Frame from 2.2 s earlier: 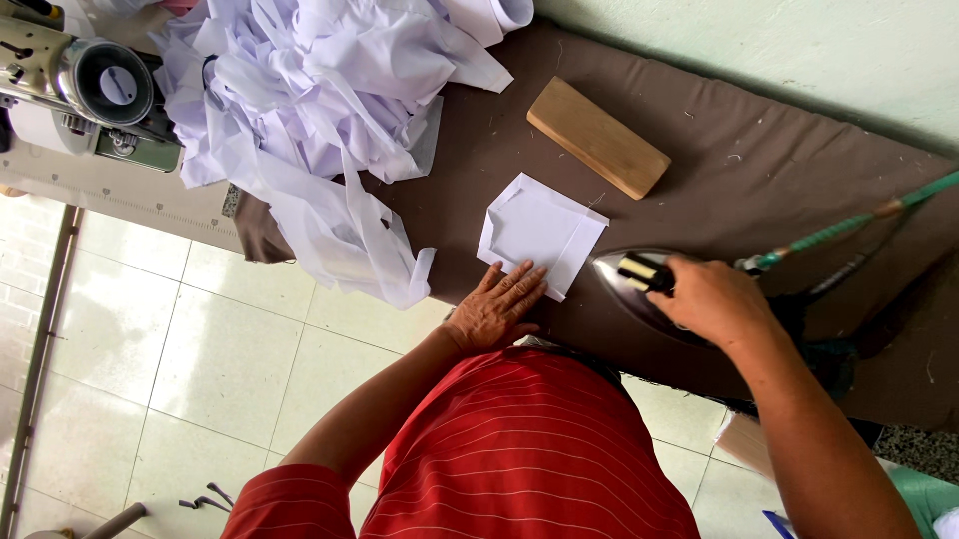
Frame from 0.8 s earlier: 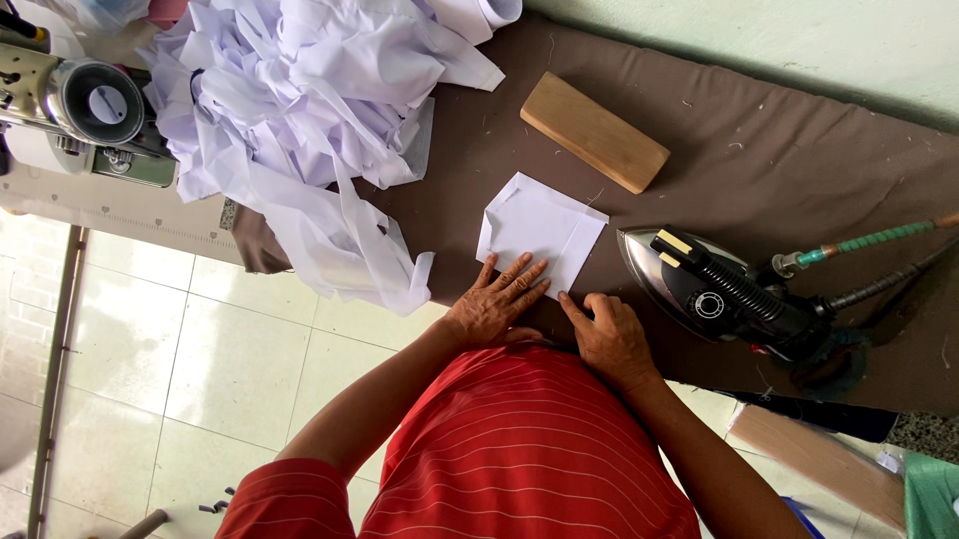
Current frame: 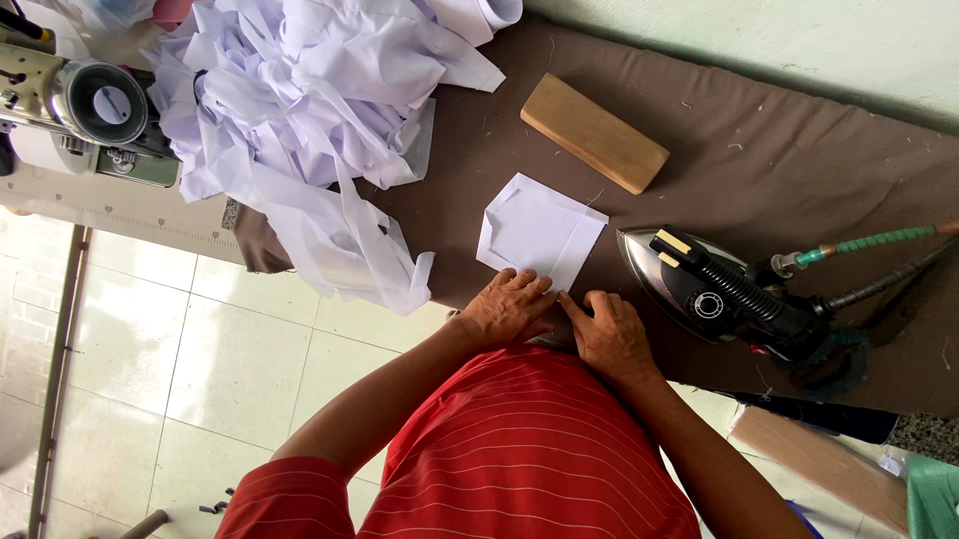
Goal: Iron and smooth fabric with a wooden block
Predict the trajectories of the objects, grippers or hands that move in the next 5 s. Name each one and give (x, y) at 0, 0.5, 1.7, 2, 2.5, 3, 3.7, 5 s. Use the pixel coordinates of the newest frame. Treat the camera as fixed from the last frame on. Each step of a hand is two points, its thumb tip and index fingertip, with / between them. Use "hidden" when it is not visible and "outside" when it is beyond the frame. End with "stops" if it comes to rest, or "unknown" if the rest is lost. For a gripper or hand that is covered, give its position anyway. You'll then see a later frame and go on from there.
black steam iron: (716, 296) (711, 290) (636, 287) (630, 287) (603, 291) (571, 294) (621, 319) (783, 231)
wooden block: (595, 133) (595, 133) (595, 133) (595, 133) (595, 133) (595, 133) (520, 233) (518, 277)
left hand: (557, 331)/(555, 297) (555, 329)/(554, 292) (548, 332)/(535, 290) (533, 318)/(516, 255) (515, 307)/(493, 246) (544, 142)/(606, 94) (510, 263)/(533, 209) (512, 304)/(543, 265)
right hand: (577, 316)/(561, 294) (665, 268)/(700, 273) (605, 292)/(618, 286) (594, 295)/(608, 286) (559, 292)/(575, 285) (515, 295)/(543, 279) (578, 327)/(593, 314) (784, 256)/(805, 267)

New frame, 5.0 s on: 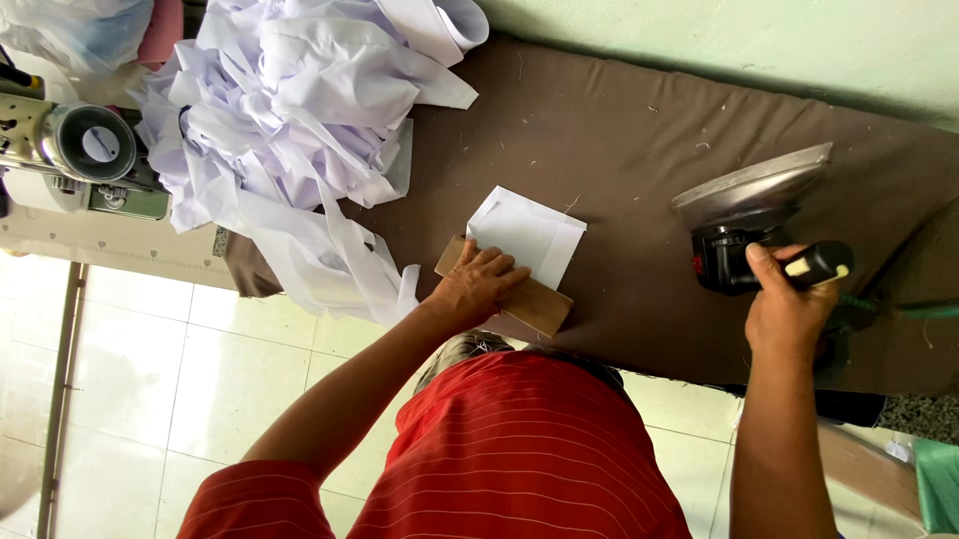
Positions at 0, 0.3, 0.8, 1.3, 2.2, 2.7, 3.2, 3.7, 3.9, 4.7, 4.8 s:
left hand: (500, 312)/(528, 272) (509, 318)/(538, 279) (572, 283)/(559, 230) (572, 278)/(561, 234) (545, 250)/(531, 246) (560, 269)/(556, 233) (577, 283)/(563, 233) (538, 236)/(510, 201) (546, 233)/(526, 205) (574, 270)/(564, 230) (575, 270)/(566, 230)
right hand: (756, 249)/(776, 258) (737, 262)/(756, 253) (577, 255)/(575, 226) (571, 257)/(571, 231) (572, 255)/(572, 233) (574, 255)/(574, 231) (576, 253)/(577, 226) (577, 255)/(578, 229) (577, 257)/(578, 229) (587, 253)/(580, 231) (586, 252)/(580, 231)

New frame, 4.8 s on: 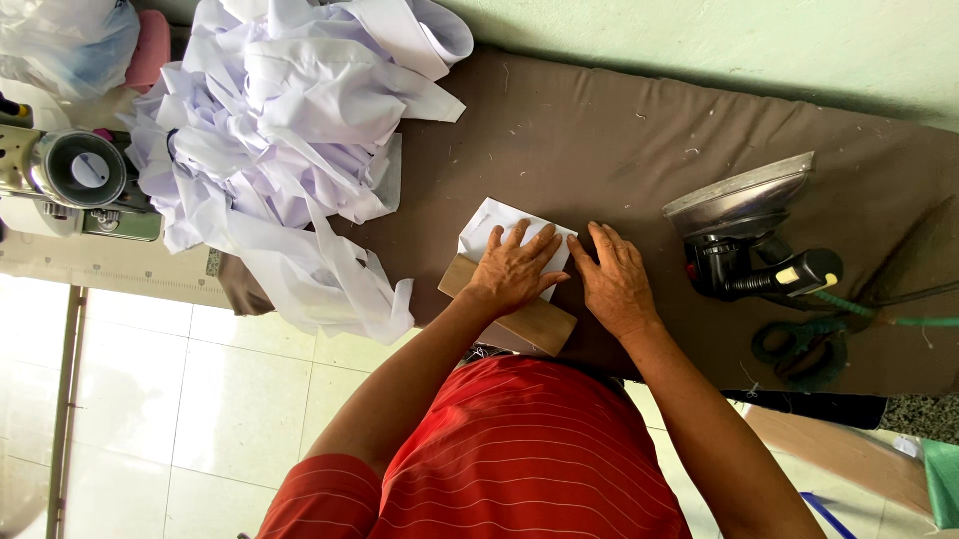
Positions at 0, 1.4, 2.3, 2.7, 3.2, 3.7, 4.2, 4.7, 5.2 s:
black steam iron: (745, 234) (680, 294) (636, 291) (617, 277) (595, 249) (570, 229) (549, 215) (584, 238) (639, 270)
wooden block: (506, 304) (506, 304) (506, 304) (506, 304) (506, 304) (506, 304) (462, 271) (473, 163) (478, 203)
left hand: (567, 278)/(557, 238) (555, 262)/(559, 238) (535, 263)/(556, 234) (516, 255)/(528, 221) (524, 252)/(491, 194) (494, 283)/(484, 218) (464, 303)/(451, 249) (475, 203)/(461, 145) (468, 228)/(492, 186)
right hand: (577, 260)/(570, 239) (664, 261)/(691, 286) (594, 270)/(634, 272) (578, 260)/(617, 257) (546, 242)/(592, 231) (520, 222)/(559, 211) (498, 210)/(536, 201) (540, 232)/(577, 227) (595, 260)/(629, 258)

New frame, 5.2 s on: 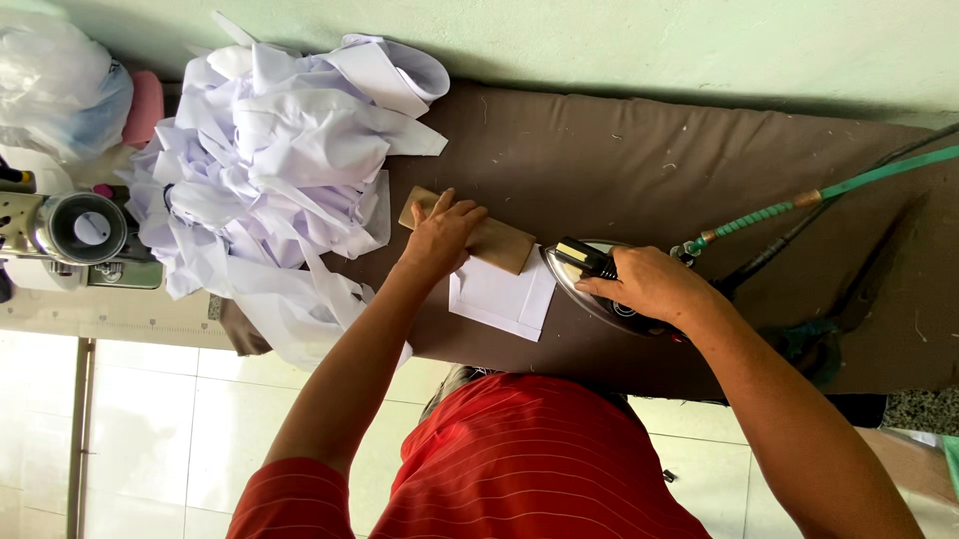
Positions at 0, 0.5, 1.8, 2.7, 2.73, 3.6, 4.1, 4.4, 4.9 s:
black steam iron: (626, 289) (648, 301) (719, 224) stops
wooden block: (468, 231) (492, 233) (558, 267) (511, 247) (510, 246) (557, 176) stops
white fabric pocket piece: (503, 287) (503, 287) (503, 287) (503, 287) (503, 287) (503, 281) (491, 287) (511, 244) (505, 309)
left hand: (459, 257)/(480, 215) (488, 263)/(508, 217) (556, 299)/(578, 248) (496, 327)/(465, 280) (496, 328)/(465, 280) (442, 303)/(431, 305) (514, 322)/(545, 352) (486, 283)/(488, 280) (464, 328)/(453, 318)
right hand: (582, 283)/(617, 277) (605, 295)/(642, 289) (687, 310)/(694, 309) (507, 267)/(495, 235) (507, 266)/(495, 234) (552, 242)/(552, 239) (525, 265)/(537, 265) (547, 245)/(555, 245) (538, 353)/(544, 367)

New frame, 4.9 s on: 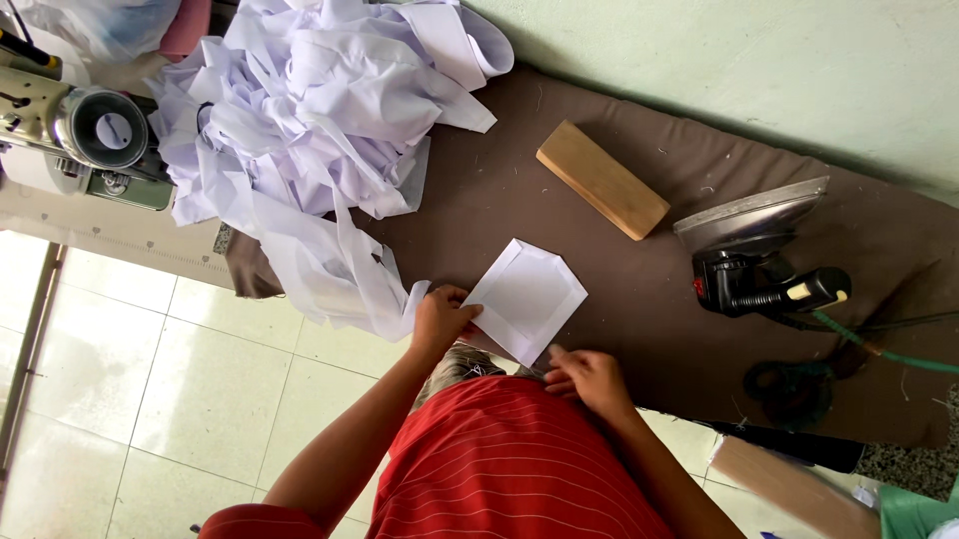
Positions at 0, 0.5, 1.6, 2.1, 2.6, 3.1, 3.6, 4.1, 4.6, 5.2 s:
black steam iron: (755, 252) (753, 250) (630, 330) (636, 322) (592, 283) (575, 271) (612, 287) (641, 306) (670, 338) (723, 304)
wooden block: (602, 180) (602, 180) (602, 180) (602, 180) (602, 180) (602, 180) (597, 186) (491, 240) (531, 240) (552, 257)
left hand: (481, 310)/(469, 299) (567, 306)/(553, 248) (562, 300)/(544, 244) (561, 299)/(536, 241) (519, 290)/(489, 249) (514, 173)/(516, 132) (600, 220)/(621, 168) (502, 274)/(505, 218) (525, 276)/(555, 232) (544, 293)/(579, 254)
right hand: (552, 348)/(552, 363) (746, 299)/(788, 289) (599, 301)/(628, 301) (605, 295)/(635, 296) (552, 272)/(591, 269) (523, 255)/(564, 255) (566, 278)/(596, 273) (598, 295)/(628, 294) (630, 328)/(654, 326) (720, 285)/(730, 291)

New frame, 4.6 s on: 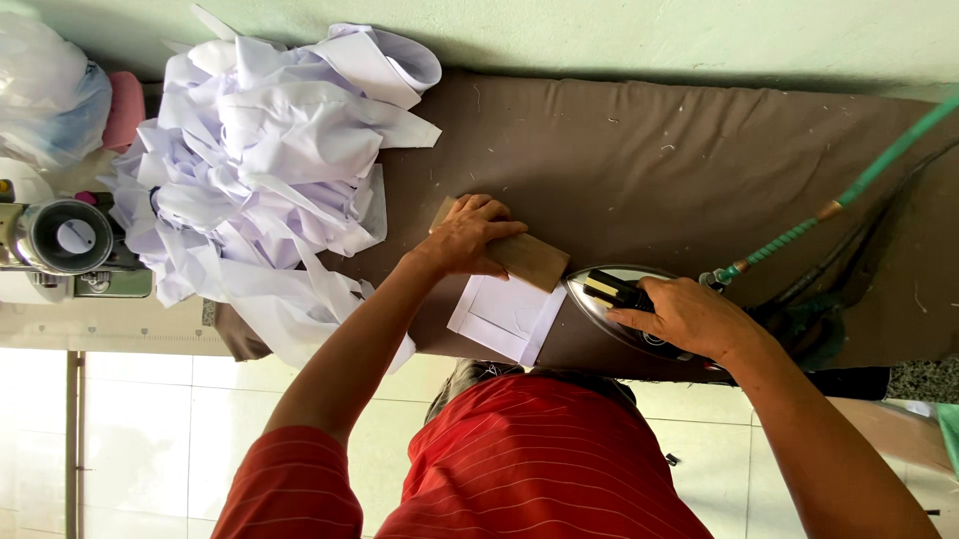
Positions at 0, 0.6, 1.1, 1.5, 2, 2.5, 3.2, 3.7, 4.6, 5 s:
black steam iron: (653, 314) (698, 269) (723, 249) stops
wooden block: (501, 244) (525, 256) (523, 259) (527, 260) (535, 263) (525, 267) (551, 165) stops
white fabric pocket piece: (509, 307) (509, 307) (509, 307) (509, 307) (509, 307) (509, 307) (514, 305) (512, 289) (518, 265) (518, 265)
left hand: (505, 279)/(524, 229) (527, 292)/(553, 245) (525, 296)/(552, 248) (532, 294)/(556, 248) (539, 298)/(567, 246) (441, 210)/(448, 192) (486, 254)/(500, 239) (484, 244)/(487, 237) (496, 345)/(479, 297) (534, 370)/(523, 306)
right hand: (613, 312)/(640, 302) (693, 248)/(705, 252) (721, 274)/(742, 283) (712, 291)/(728, 275) (660, 331)/(670, 324) (535, 299)/(537, 270) (576, 281)/(578, 271) (564, 276)/(569, 260) (540, 340)/(538, 302) (635, 329)/(654, 311)

